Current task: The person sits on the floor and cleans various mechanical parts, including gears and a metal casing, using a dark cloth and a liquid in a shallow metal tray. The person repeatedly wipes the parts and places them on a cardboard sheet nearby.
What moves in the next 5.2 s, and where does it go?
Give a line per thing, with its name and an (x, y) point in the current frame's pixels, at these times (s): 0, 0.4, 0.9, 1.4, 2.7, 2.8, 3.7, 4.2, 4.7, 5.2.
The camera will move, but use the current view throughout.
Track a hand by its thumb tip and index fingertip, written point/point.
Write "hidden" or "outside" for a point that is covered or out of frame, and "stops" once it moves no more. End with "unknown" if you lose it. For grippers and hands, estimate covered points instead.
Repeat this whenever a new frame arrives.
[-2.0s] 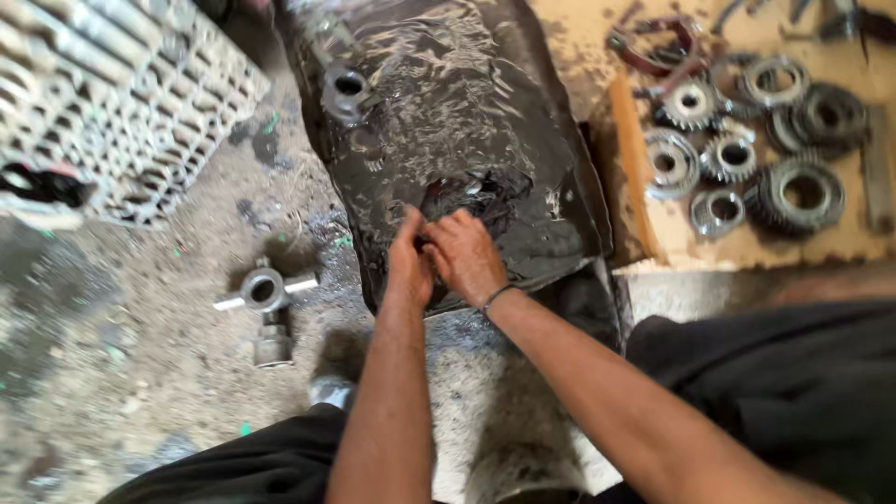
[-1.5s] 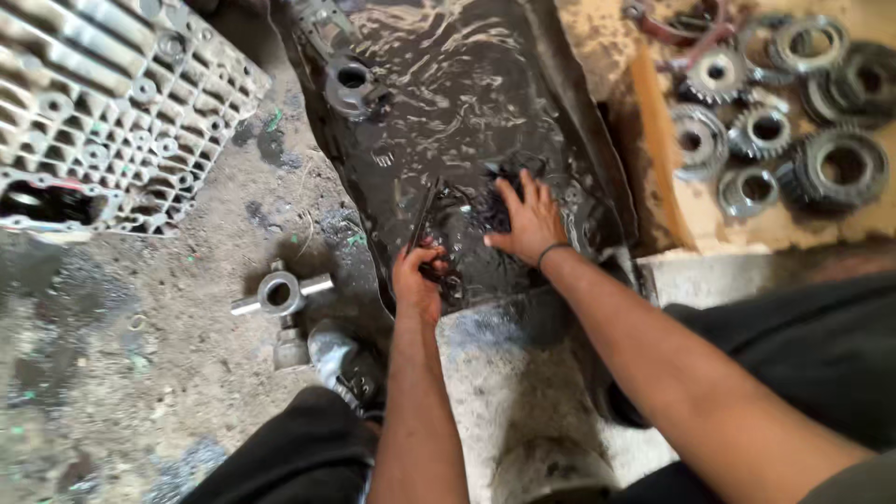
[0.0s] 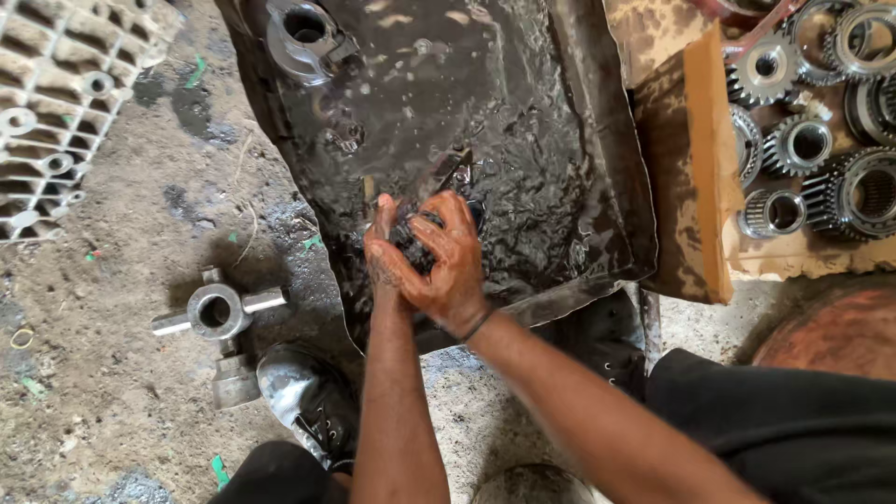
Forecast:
dark wet cloth: (437, 231) (500, 143) (452, 175) (524, 137) (512, 196) (519, 184) (464, 163) (506, 139) (556, 105) (552, 226)
red metal shift fork: (437, 189) (461, 207) (428, 237) (436, 224) (446, 235) (442, 239) (466, 242) (466, 243) (474, 196) (415, 245)
left hand: (381, 199)/(412, 198) (429, 212)/(439, 217) (411, 230)/(427, 251) (427, 253)/(434, 259) (441, 207)/(445, 215) (433, 200)/(440, 209) (438, 198)/(473, 221) (441, 199)/(474, 227) (436, 196)/(458, 194) (386, 224)/(424, 222)
right hand: (382, 245)/(409, 236) (458, 132)/(488, 137) (426, 168)/(445, 168) (507, 131)/(521, 80) (512, 180)/(522, 166) (525, 149)/(520, 157) (442, 186)/(450, 142) (489, 124)/(515, 113) (556, 70)/(562, 65) (507, 252)/(553, 205)

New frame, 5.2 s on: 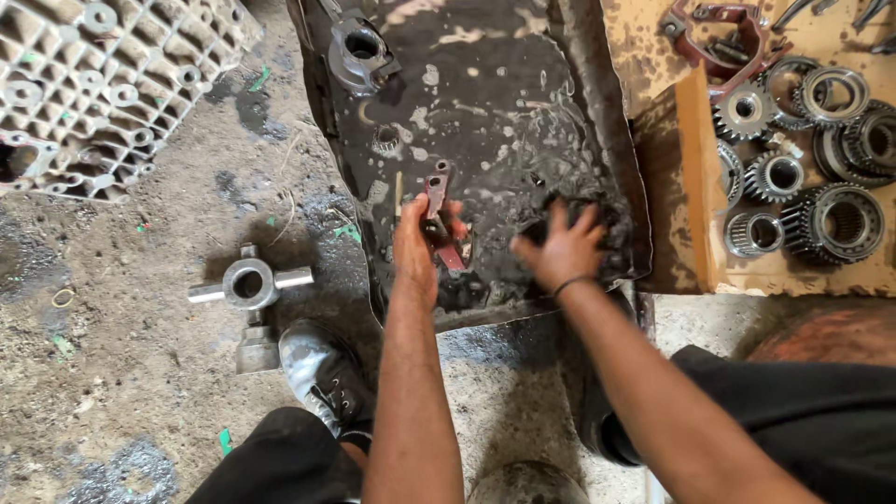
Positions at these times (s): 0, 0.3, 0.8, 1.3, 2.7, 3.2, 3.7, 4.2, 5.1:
dark wet cloth: (560, 224) (573, 223) (490, 215) (467, 222) (531, 231) (507, 236) (534, 222) (516, 252) (533, 240)
red metal shift fork: (442, 221) (455, 229) (444, 202) (436, 204) (456, 223) (437, 236) (497, 203) (489, 217) (475, 225)
left hand: (420, 199)/(451, 203) (436, 203)/(460, 197) (434, 193)/(445, 185) (436, 202)/(443, 193) (414, 209)/(430, 200) (392, 209)/(416, 216) (486, 174)/(501, 207) (479, 192)/(491, 235) (443, 197)/(485, 222)
right hand: (518, 246)/(561, 205) (543, 248)/(563, 215) (504, 213)/(493, 178) (459, 223)/(467, 193) (542, 212)/(552, 189) (517, 218)/(524, 204) (513, 224)/(541, 199) (518, 220)/(525, 225) (536, 222)/(536, 206)

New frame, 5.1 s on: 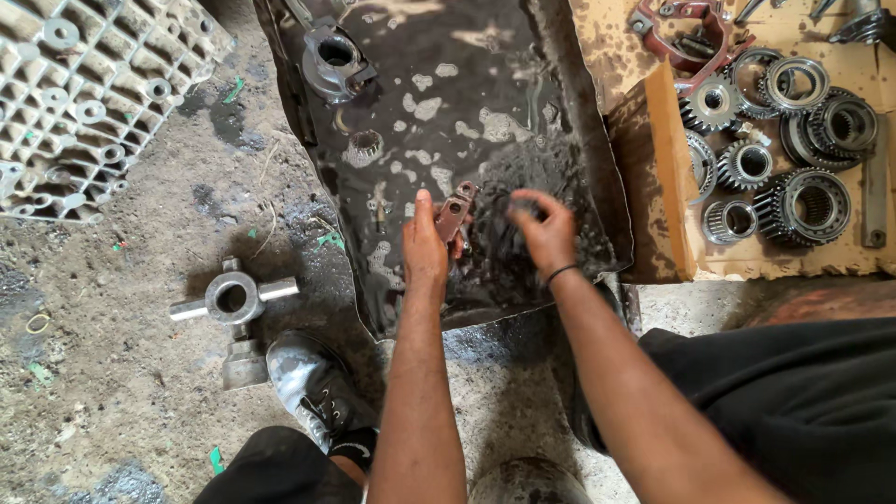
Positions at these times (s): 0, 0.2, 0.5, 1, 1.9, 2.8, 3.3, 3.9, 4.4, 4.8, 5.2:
dark wet cloth: (512, 231) (530, 198) (519, 186) (524, 208) (530, 231) (480, 198) (480, 218) (464, 269) (507, 201) (515, 196) (563, 181)
red metal shift fork: (454, 217) (459, 213) (463, 210) (460, 205) (460, 219) hidden hidden hidden (457, 222) (513, 185) (508, 71)
left hand: (421, 189)/(464, 214) (436, 192)/(453, 206) (444, 186)/(460, 201) (451, 184)/(456, 203) (437, 188)/(455, 210) (443, 193)/(460, 194) (483, 190)/(450, 184) (487, 192)/(475, 184) (449, 184)/(451, 184) (507, 148)/(510, 150) (516, 159)/(484, 101)
right hand: (515, 213)/(514, 197) (546, 161)/(537, 160) (529, 152)/(528, 148) (522, 166)/(536, 164) (520, 245)/(521, 216) (471, 168)/(485, 170) (498, 198)/(483, 197) (450, 249)/(453, 233) (506, 196)/(500, 184) (498, 189)/(510, 162) (573, 156)/(594, 125)

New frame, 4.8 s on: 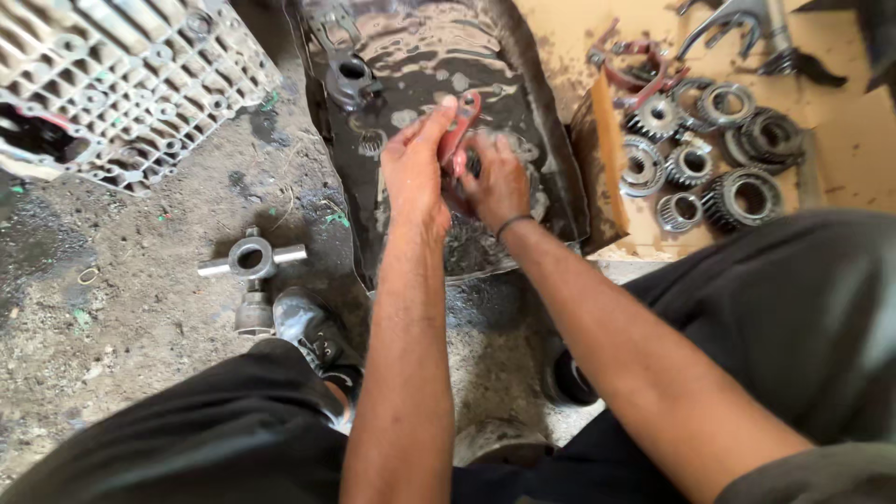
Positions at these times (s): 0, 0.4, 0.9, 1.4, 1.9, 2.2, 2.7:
dark wet cloth: (472, 171) (500, 150) (501, 98) (484, 135) (499, 122) (479, 126) (501, 163)
red metal shift fork: (456, 136) (436, 44) (416, 162) (491, 238) (448, 173) (470, 210) (484, 229)
left hand: (448, 106)/(454, 115) (441, 88)/(430, 72) (384, 137)/(418, 132) (454, 154)/(476, 168) (428, 154)/(460, 162) (447, 159)/(474, 165) (464, 178)/(495, 217)
right hand: (460, 167)/(466, 145) (503, 128)/(516, 110) (525, 57)/(516, 48) (466, 127)/(474, 111) (497, 111)/(499, 73) (471, 124)/(468, 89) (486, 167)/(486, 155)

